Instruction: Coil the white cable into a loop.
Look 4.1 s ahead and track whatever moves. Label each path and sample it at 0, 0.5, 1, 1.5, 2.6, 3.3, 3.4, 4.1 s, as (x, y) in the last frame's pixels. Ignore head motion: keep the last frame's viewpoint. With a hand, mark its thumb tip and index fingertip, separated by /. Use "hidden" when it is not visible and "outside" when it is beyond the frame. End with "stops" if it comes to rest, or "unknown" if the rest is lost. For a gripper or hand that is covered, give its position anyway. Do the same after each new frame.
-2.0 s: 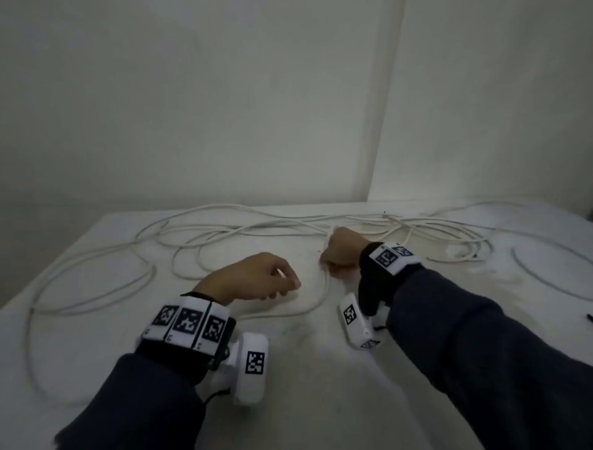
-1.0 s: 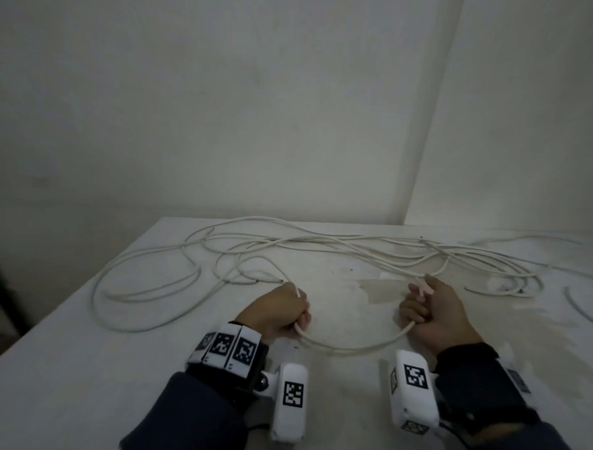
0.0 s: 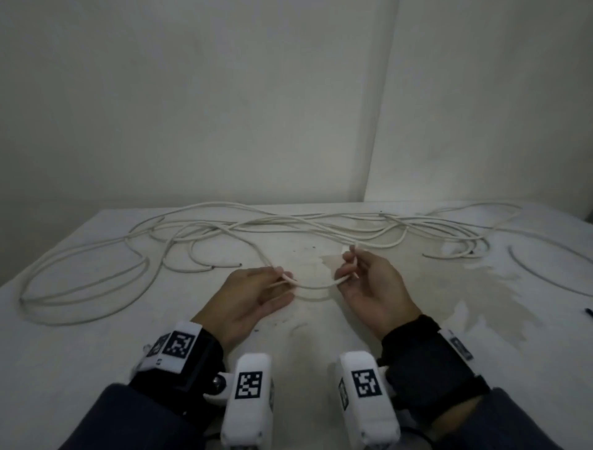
white cable: (301, 285) (271, 253) (310, 307) (306, 307) (300, 304) (295, 306) (295, 306) (297, 285)
left hand: (283, 269)/(292, 275) (283, 250)/(300, 261) (309, 270)/(318, 272) (308, 272)/(316, 274) (297, 262)/(303, 242) (304, 264)/(305, 240) (310, 268)/(311, 242) (292, 257)/(291, 241)
right hand: (350, 248)/(350, 247) (314, 268)/(308, 267) (326, 249)/(319, 231) (317, 246)/(306, 252) (304, 276)/(295, 282) (302, 328)/(300, 314) (304, 330)/(303, 317) (319, 261)/(316, 254)

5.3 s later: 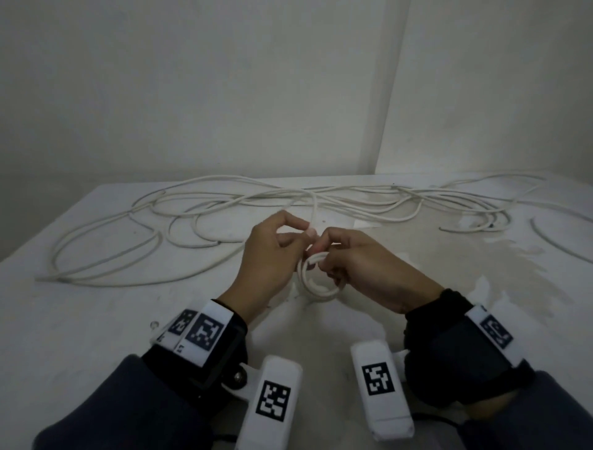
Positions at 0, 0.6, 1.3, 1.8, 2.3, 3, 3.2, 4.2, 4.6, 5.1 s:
white cable: (306, 281) (327, 250) (319, 260) (319, 228) (342, 245) (312, 286) (323, 307) (316, 274) (316, 247) (320, 264)
left hand: (310, 228)/(310, 229) (317, 236)/(339, 227) (307, 208)/(318, 205) (315, 245)/(331, 264) (273, 230)/(275, 229) (308, 217)/(328, 233) (322, 222)/(343, 221) (311, 208)/(310, 239) (303, 234)/(316, 234) (305, 232)/(316, 227)
right hand: (322, 266)/(317, 261) (319, 259)/(328, 240) (330, 214)/(319, 234) (353, 201)/(344, 210) (363, 221)/(352, 227) (309, 255)/(328, 264) (302, 262)/(309, 258) (305, 275)/(315, 263) (318, 239)/(308, 220) (323, 244)/(333, 213)

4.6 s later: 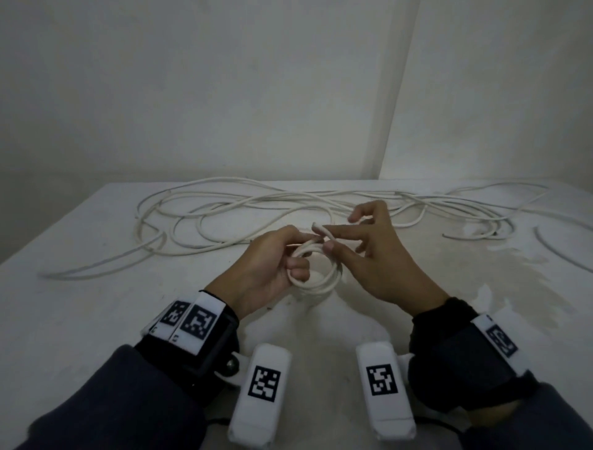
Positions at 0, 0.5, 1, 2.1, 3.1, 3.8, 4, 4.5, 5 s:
white cable: (320, 251) (323, 268) (314, 286) (317, 282) (336, 233) (332, 275) (321, 278) (325, 263) (323, 270)
left hand: (307, 237)/(320, 238) (309, 235)/(320, 230) (311, 239)/(318, 233) (327, 246)/(338, 241) (307, 199)/(318, 196) (324, 217)/(338, 218) (318, 224)/(329, 227) (308, 212)/(311, 218) (312, 216)/(322, 213)
right hand: (321, 242)/(313, 223) (326, 247)/(337, 218) (322, 267)/(322, 266) (322, 256)/(347, 236) (341, 211)/(308, 229) (339, 215)/(332, 242) (325, 230)/(318, 248) (327, 224)/(304, 220) (329, 224)/(323, 248)

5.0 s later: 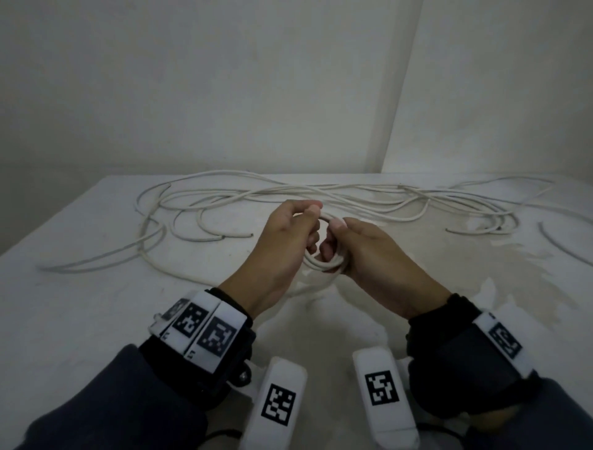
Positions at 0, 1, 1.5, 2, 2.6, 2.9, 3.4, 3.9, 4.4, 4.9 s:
white cable: (324, 264) (330, 253) (312, 261) (305, 276) (314, 294) (331, 261) (313, 263) (314, 245) (308, 228) (326, 219)
left hand: (314, 209)/(323, 206) (280, 201)/(290, 203) (309, 215)/(328, 214) (323, 242)/(342, 240) (326, 235)/(320, 266) (337, 222)/(330, 211) (322, 201)/(316, 205) (215, 242)/(212, 242) (300, 244)/(280, 245) (255, 309)/(251, 280)
right hand: (331, 218)/(325, 241) (353, 220)/(350, 236) (332, 234)/(338, 256) (320, 249)/(329, 253) (314, 251)/(305, 233) (326, 256)/(337, 240) (328, 216)/(321, 226) (340, 218)/(337, 225) (340, 205)/(338, 213) (357, 205)/(355, 211)

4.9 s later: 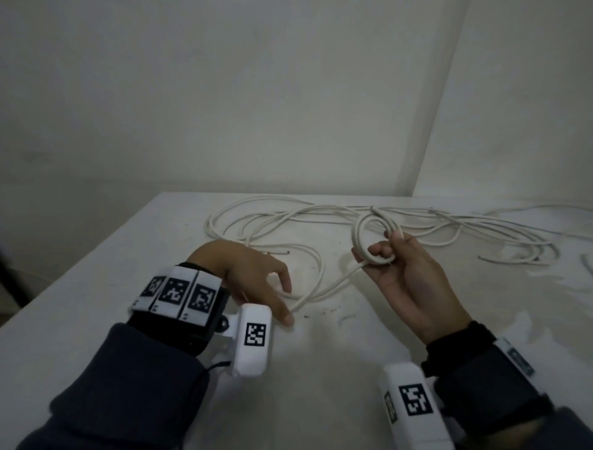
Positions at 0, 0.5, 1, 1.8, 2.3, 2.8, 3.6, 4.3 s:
white cable: (361, 243) (345, 250) (360, 242) (329, 269) (328, 287) (361, 288) (394, 233) (397, 223)
left hand: (294, 321)/(289, 294) (340, 280)/(344, 285) (316, 248)/(303, 259) (316, 223)/(328, 223) (348, 245)/(374, 244) (372, 234)/(371, 255) (374, 184)/(388, 210) (368, 224)/(367, 265)
right hand: (390, 231)/(388, 237) (374, 234)/(373, 241) (391, 228)/(389, 234) (354, 240)/(346, 249) (345, 256)/(338, 267) (353, 282)/(352, 261) (377, 234)/(369, 240) (442, 208)/(433, 219)

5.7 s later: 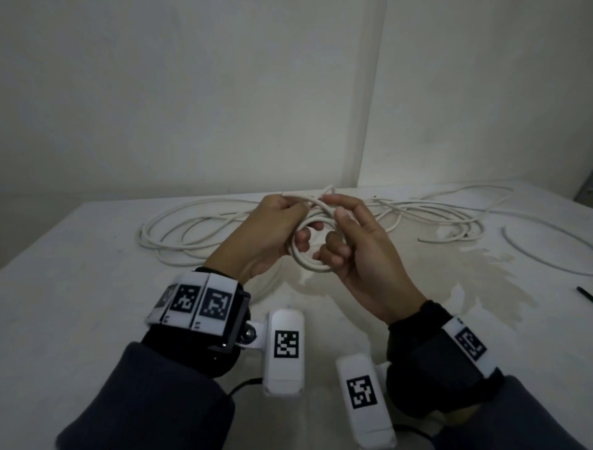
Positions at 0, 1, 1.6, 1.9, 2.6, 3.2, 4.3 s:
white cable: (317, 223) (319, 220) (329, 231) (327, 238) (300, 214) (308, 224) (302, 249)
left hand: (310, 205)/(327, 213) (314, 176)/(317, 186) (308, 177)/(314, 199) (308, 177)/(311, 208) (321, 242)/(329, 242) (295, 204)/(311, 198) (322, 213)/(326, 229)
right hand: (335, 210)/(326, 199) (337, 206)/(327, 197) (335, 216)/(319, 219) (326, 212)/(309, 227) (341, 202)/(336, 213) (333, 218)/(326, 226) (326, 218)/(323, 204)

